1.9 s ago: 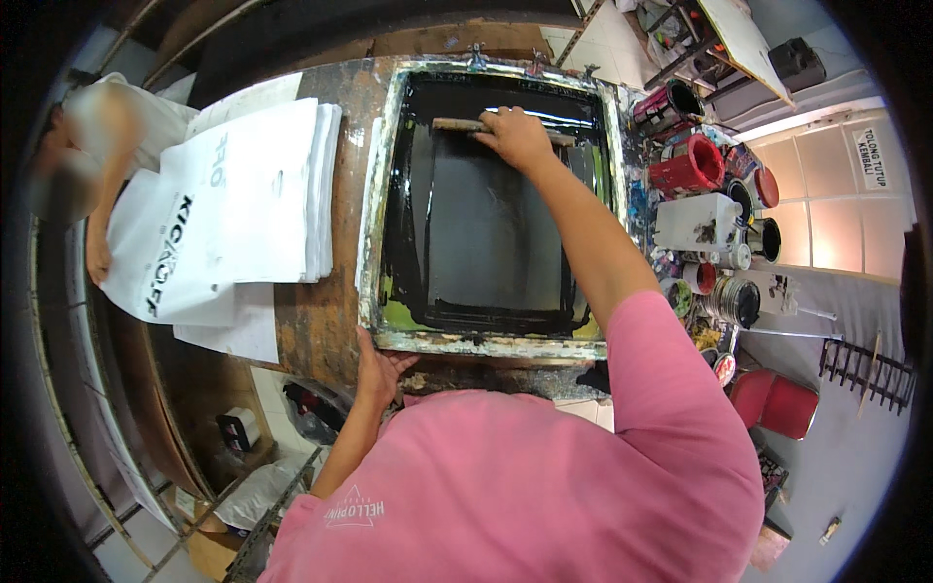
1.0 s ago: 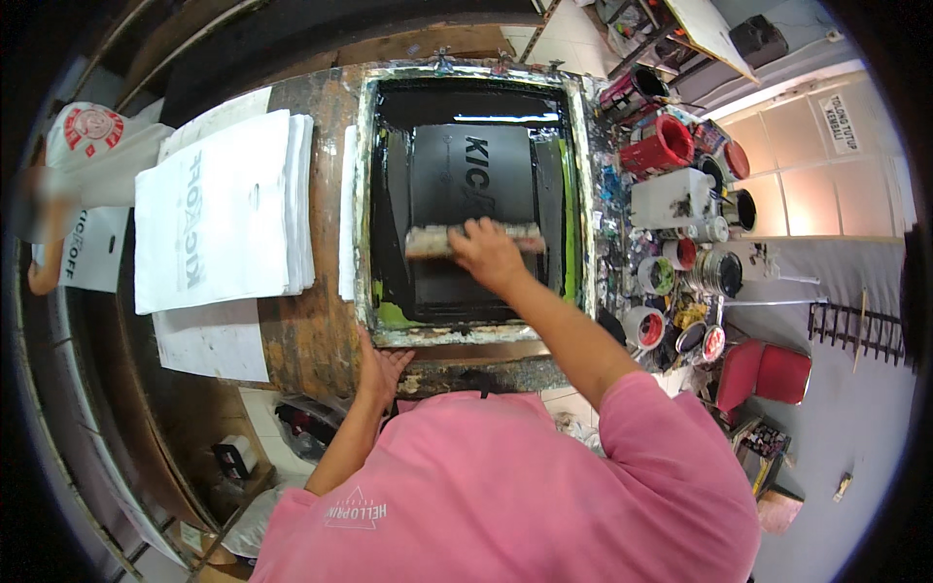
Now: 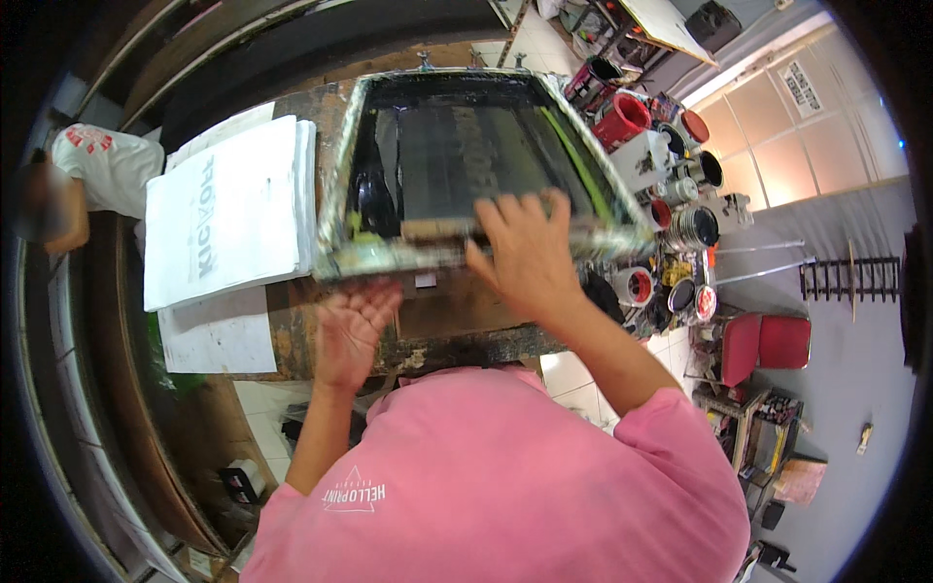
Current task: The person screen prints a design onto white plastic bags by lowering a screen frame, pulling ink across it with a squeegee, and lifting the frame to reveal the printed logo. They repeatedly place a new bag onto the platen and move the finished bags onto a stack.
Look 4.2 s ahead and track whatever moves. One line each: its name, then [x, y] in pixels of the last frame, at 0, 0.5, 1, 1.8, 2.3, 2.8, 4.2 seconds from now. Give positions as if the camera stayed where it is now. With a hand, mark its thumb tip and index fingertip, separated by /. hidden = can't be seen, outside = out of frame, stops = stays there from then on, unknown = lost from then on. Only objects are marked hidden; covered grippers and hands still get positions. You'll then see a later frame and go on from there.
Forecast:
ink-stained screen printing frame: [466, 163] [468, 117] [461, 99] [455, 167] [458, 189] [463, 186] [466, 157]
wooden squeegee: [481, 230] [481, 125] [476, 118] [485, 242] [451, 124] [477, 269] [487, 202]
white KICKOFF plastic bag: hidden [456, 224] [403, 230] [224, 229] [224, 229] [224, 229] hidden
left hand: [318, 308]/[358, 280] [429, 275]/[381, 244] [320, 256]/[295, 234] [319, 292]/[370, 263] [350, 312]/[383, 312] [359, 299]/[393, 300] [288, 304]/[350, 258]
right hand: [472, 244]/[483, 211] [462, 138]/[497, 121] [466, 133]/[502, 107] [493, 248]/[474, 217] [440, 132]/[434, 119] [466, 288]/[461, 263] [483, 217]/[494, 181]

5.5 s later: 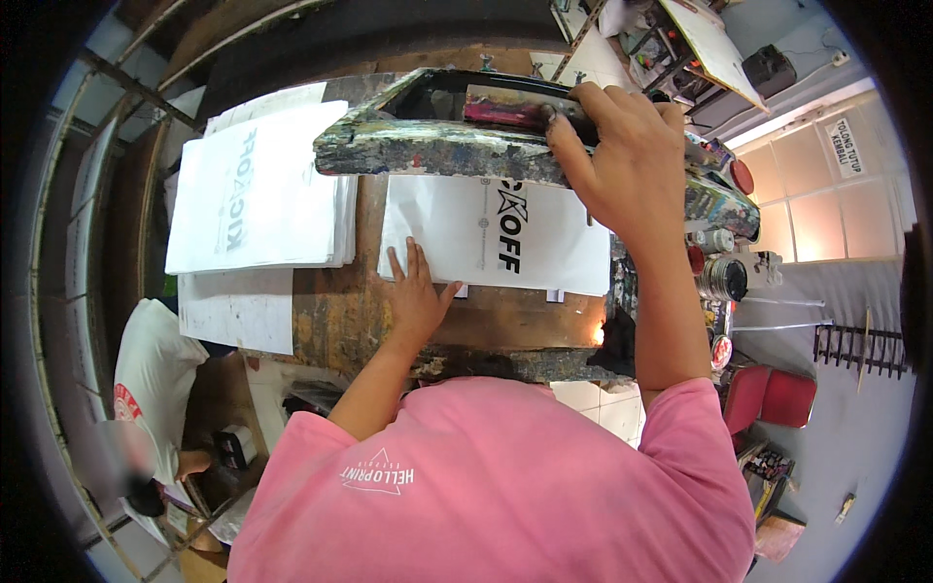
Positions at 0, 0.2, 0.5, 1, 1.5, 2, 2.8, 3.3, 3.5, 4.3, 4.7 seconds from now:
ink-stained screen printing frame: [518, 131] [526, 138] [538, 142] [520, 142] [514, 191] [500, 202] [507, 200] [505, 205] [506, 202] [537, 160] [543, 124]
wooden squeegee: [551, 117] [555, 115] [556, 120] [550, 144] [533, 254] [497, 128] [504, 291] [502, 142] [508, 185] [566, 160] [565, 98]
white KICKOFF plastic bag: [496, 226] [497, 230] [484, 231] [272, 204] [243, 224] [243, 224] [243, 224] [243, 224] hidden hidden hidden
white KICKOFF plastic bag: hidden hidden hidden [481, 245] hidden hidden hidden hidden hidden [499, 238] [508, 212]
left hand: [456, 279]/[417, 245] [455, 225]/[440, 197] [376, 226]/[365, 196] [190, 267]/[175, 248] [368, 292]/[413, 279] [376, 311]/[405, 315] [390, 299]/[416, 307] [384, 312]/[411, 317] [383, 309]/[406, 318] [456, 293]/[417, 251] [462, 239]/[436, 209]
right hand: [554, 123]/[583, 109] [554, 121]/[586, 113] [551, 129]/[583, 123] [555, 154]/[579, 134] [530, 264]/[523, 239] [479, 133]/[484, 124] [489, 307]/[486, 283] [483, 150]/[489, 138] [488, 191]/[497, 184] [552, 162]/[578, 139] [549, 99]/[588, 93]

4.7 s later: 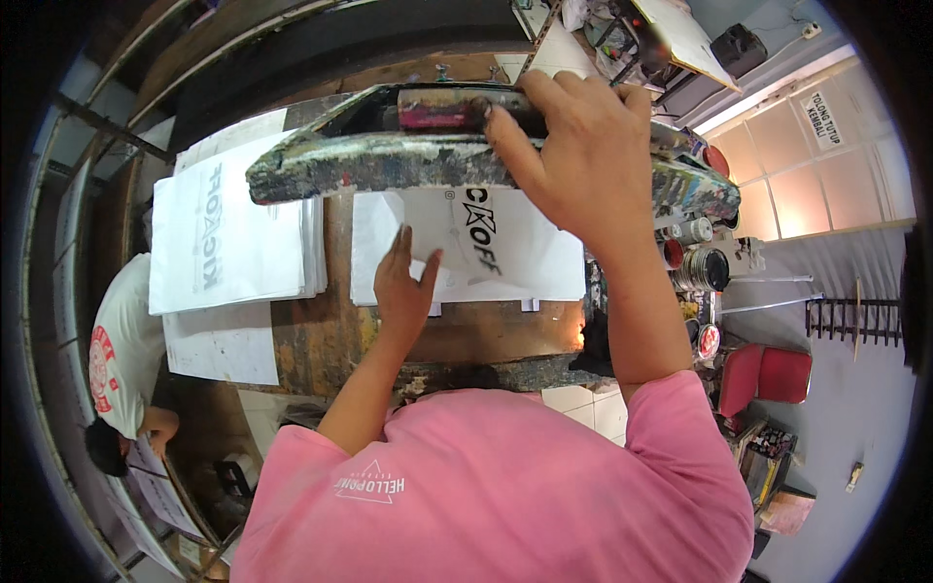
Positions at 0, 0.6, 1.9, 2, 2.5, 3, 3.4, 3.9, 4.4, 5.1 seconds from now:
ink-stained screen printing frame: [488, 146] [463, 158] [478, 212] [476, 211] [475, 216] [476, 214] [492, 206] [484, 159] [484, 144] [459, 196]
wooden squeegee: [510, 115] [506, 139] [485, 302] [483, 304] [470, 196] [483, 264] [503, 246] [502, 140] [505, 116] [486, 225]
white KICKOFF plastic bag: [469, 233] [284, 260] [182, 359] [182, 359] [182, 359] [182, 359] hidden hidden hidden hidden
white KICKOFF plastic bag: hidden [453, 268] [453, 268] [453, 268] [453, 268] [453, 268] [453, 268] [465, 250] [396, 256] [238, 254]
left hand: [431, 259]/[402, 231] [204, 315]/[178, 291] [363, 328]/[398, 326] [361, 323]/[400, 325] [361, 334]/[392, 345] [361, 331]/[395, 337] [356, 338]/[384, 288] [441, 301]/[397, 262] [295, 300]/[264, 271] [306, 337]/[357, 292]
right hand: [492, 120]/[536, 106] [495, 148]/[529, 115] [468, 316]/[466, 292] [466, 320]/[463, 295] [455, 210]/[455, 189] [466, 274]/[472, 261] [490, 257]/[509, 223] [481, 153]/[523, 131] [486, 128]/[531, 112] [478, 243]/[494, 192]

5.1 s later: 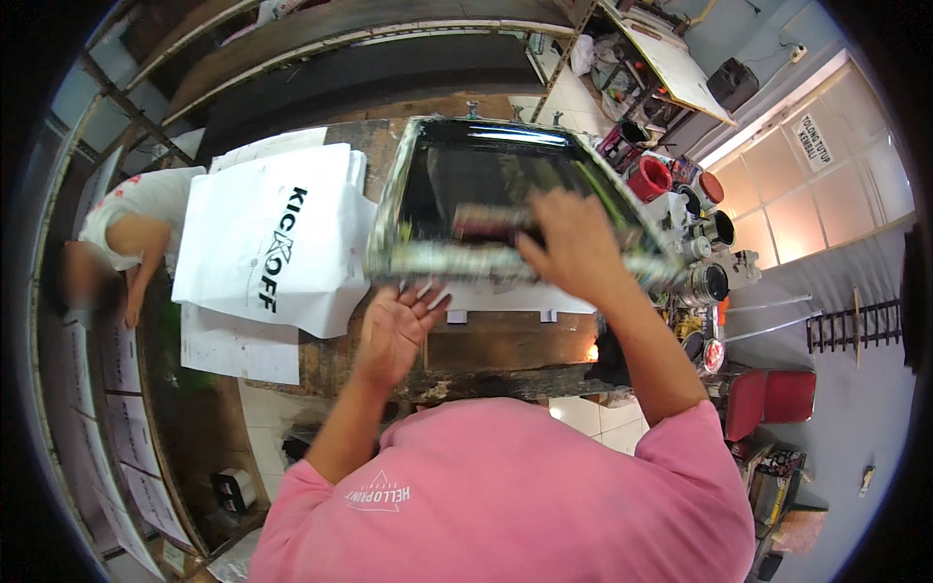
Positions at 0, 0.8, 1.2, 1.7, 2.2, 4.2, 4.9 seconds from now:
ink-stained screen printing frame: [510, 197] [504, 243] [505, 238] [516, 232] [531, 198] [502, 237] [506, 233]
wooden squeegee: [528, 226] [501, 206] [506, 318] [521, 308] [540, 193] [506, 266] [514, 285]
white KICKOFF plastic bag: [503, 296] hidden hidden hidden [498, 270] [289, 247] [289, 247]
left hand: [361, 305]/[412, 273] [396, 337]/[420, 344] [398, 327]/[427, 331] [392, 325]/[426, 320] [456, 320]/[419, 281] [384, 326]/[411, 340] [379, 328]/[421, 333]
right hand: [521, 241]/[536, 200] [487, 216]/[488, 200] [490, 327]/[492, 306] [499, 323]/[511, 303] [523, 201]/[547, 191] [491, 281]/[492, 259] [498, 289]/[504, 278]

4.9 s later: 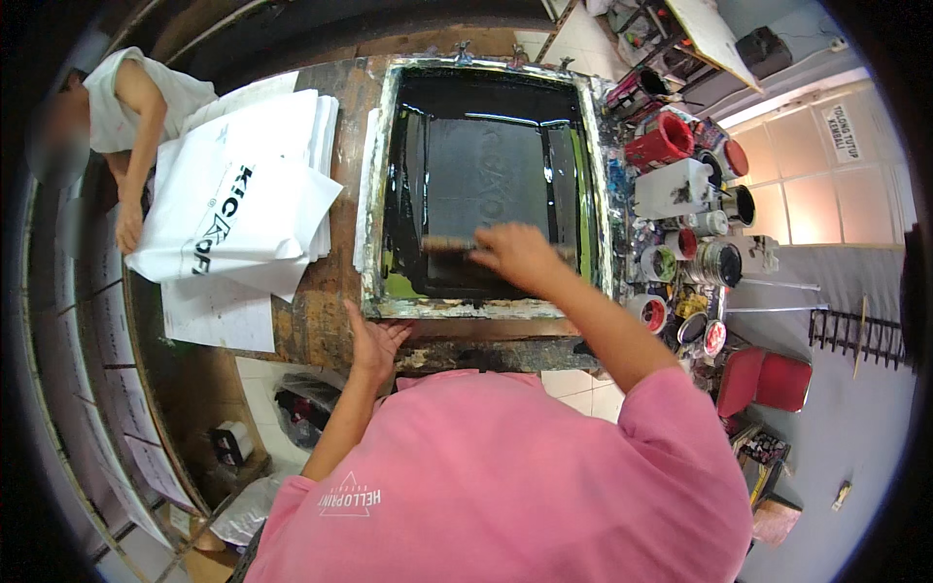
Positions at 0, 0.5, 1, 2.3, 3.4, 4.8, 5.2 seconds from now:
ink-stained screen printing frame: [485, 185] [507, 175] [509, 140] [468, 172] [483, 189] [500, 130] [482, 99]
wooden squeegee: [493, 248] [526, 184] [525, 112] [498, 235] [483, 251] [512, 96] [497, 73]
white KICKOFF plastic bag: hidden [470, 272] [478, 229] [237, 212] stops
white KICKOFF plastic bag: hidden hidden hidden hidden hidden [494, 209] [368, 216]
left hand: [343, 301]/[392, 298] [413, 272]/[389, 232] [447, 277]/[403, 236] [331, 297]/[376, 257] [354, 297]/[392, 300] [431, 216]/[403, 184] [259, 262]/[228, 228]
right hand: [473, 253]/[482, 239] [503, 187]/[533, 175] [504, 115]/[549, 114] [508, 253]/[510, 216] [465, 271]/[465, 242] [498, 110]/[537, 104] [508, 82]/[540, 65]

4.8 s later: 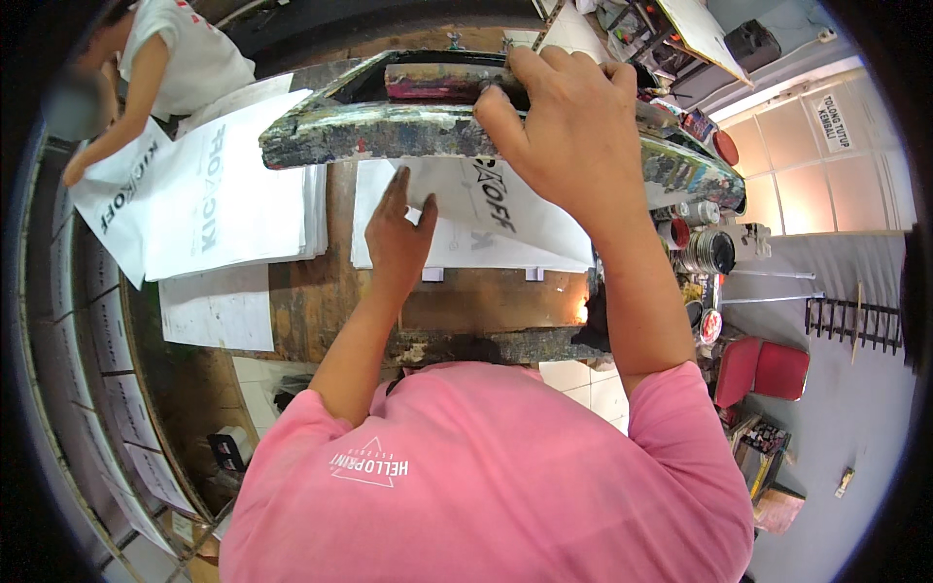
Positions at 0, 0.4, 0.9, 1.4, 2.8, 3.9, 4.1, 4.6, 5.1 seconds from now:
ink-stained screen printing frame: [493, 117] [475, 88] [447, 133] [469, 182] [482, 177] [511, 114] [498, 96] [467, 114] [465, 162]
wooden squeegee: [503, 85] [488, 64] [487, 111] [481, 282] [488, 259] [508, 93] [499, 70] [495, 101] [492, 190]
white KICKOFF plastic bag: [488, 201] [364, 212] [233, 206] [237, 198] [237, 198] [237, 198] [237, 198] hidden hidden
white KICKOFF plastic bag: [469, 248] [469, 248] [469, 248] hidden hidden [480, 214] [472, 206] [275, 208] [207, 236]
left hand: [427, 208]/[399, 178] [258, 258]/[227, 225] [204, 234]/[169, 215] [352, 285]/[399, 281] [333, 297]/[385, 293] [434, 219]/[403, 186] [380, 220]/[357, 188] [191, 256]/[170, 227] [329, 282]/[362, 229]
right hand: [490, 97]/[526, 92] [499, 71]/[528, 56] [515, 119]/[532, 77] [475, 296]/[476, 272] [467, 264]/[479, 241] [482, 100]/[528, 91] [481, 78]/[527, 72] [506, 109]/[536, 92] [492, 216]/[511, 158]

